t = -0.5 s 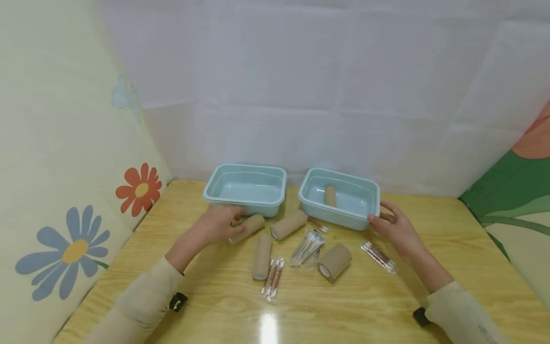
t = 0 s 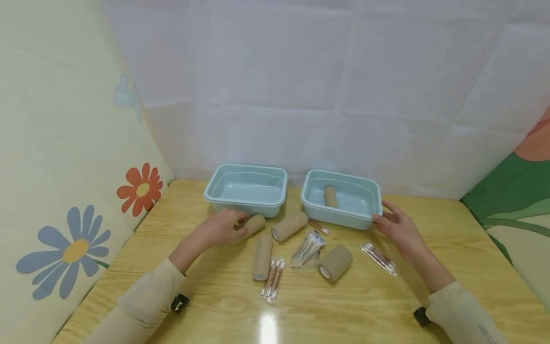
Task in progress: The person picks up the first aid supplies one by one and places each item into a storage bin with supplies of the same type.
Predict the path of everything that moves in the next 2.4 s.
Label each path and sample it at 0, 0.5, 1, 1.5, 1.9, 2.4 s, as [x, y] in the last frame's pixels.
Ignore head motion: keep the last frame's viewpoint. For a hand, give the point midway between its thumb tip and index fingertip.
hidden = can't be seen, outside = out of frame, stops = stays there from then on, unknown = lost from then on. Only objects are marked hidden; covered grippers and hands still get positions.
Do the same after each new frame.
brown cardboard-colored roll: [249, 227] [249, 227] [255, 222] [282, 212] [305, 205] [318, 196]
left hand: [232, 225] [232, 224] [237, 220] [263, 209] [286, 200] [301, 188]

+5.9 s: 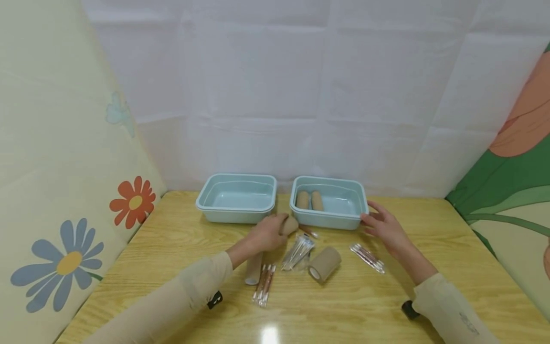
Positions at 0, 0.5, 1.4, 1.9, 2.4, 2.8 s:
brown cardboard-colored roll: [287, 227] [287, 227] [301, 220] [312, 206] [313, 193] [310, 187]
left hand: [269, 224] [268, 224] [285, 216] [294, 203] [296, 188] [294, 181]

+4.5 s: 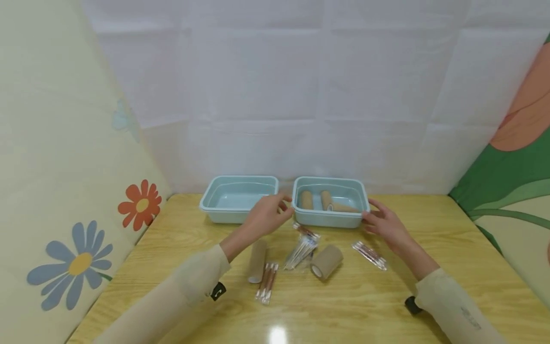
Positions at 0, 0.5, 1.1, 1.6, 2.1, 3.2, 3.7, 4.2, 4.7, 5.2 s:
brown cardboard-colored roll: [257, 261] [257, 261] [257, 261] [258, 261] [258, 261] [262, 249] [276, 238] [291, 221] [304, 208] [315, 197]
left hand: [275, 204] [261, 216] [244, 233] [240, 242] [243, 245] [249, 231] [263, 221] [276, 205] [289, 194] [299, 183]

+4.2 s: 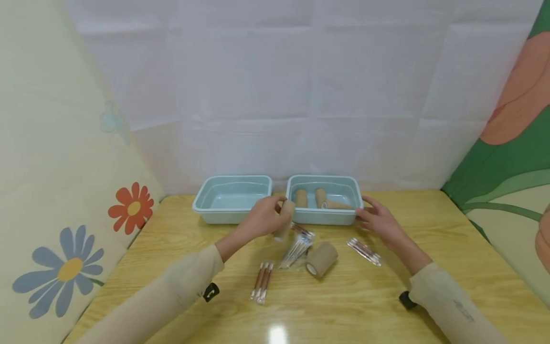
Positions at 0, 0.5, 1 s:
brown cardboard-colored roll: [284, 220] [298, 206] [309, 195]
left hand: [270, 204] [283, 192] [292, 182]

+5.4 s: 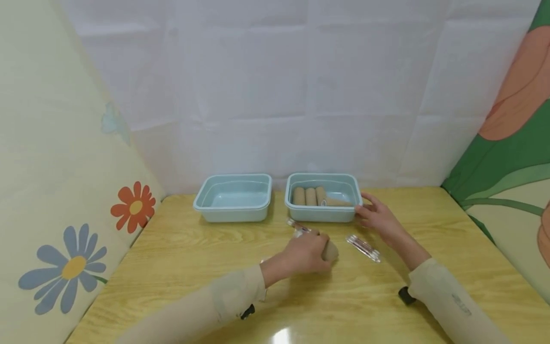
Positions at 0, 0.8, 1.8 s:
wide brown roll: [327, 252] [331, 248] [313, 188]
left hand: [308, 252] [315, 246] [296, 180]

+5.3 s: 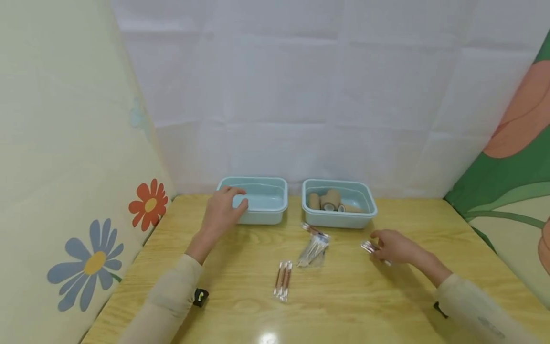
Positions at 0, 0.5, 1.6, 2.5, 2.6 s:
packet of brown cotton swabs: [374, 251] [373, 253] [376, 252] [362, 240] [359, 239]
left hand: [229, 196] [206, 188] [200, 192] stops
right hand: [351, 245] [353, 252] [352, 250] [339, 240] [336, 239]

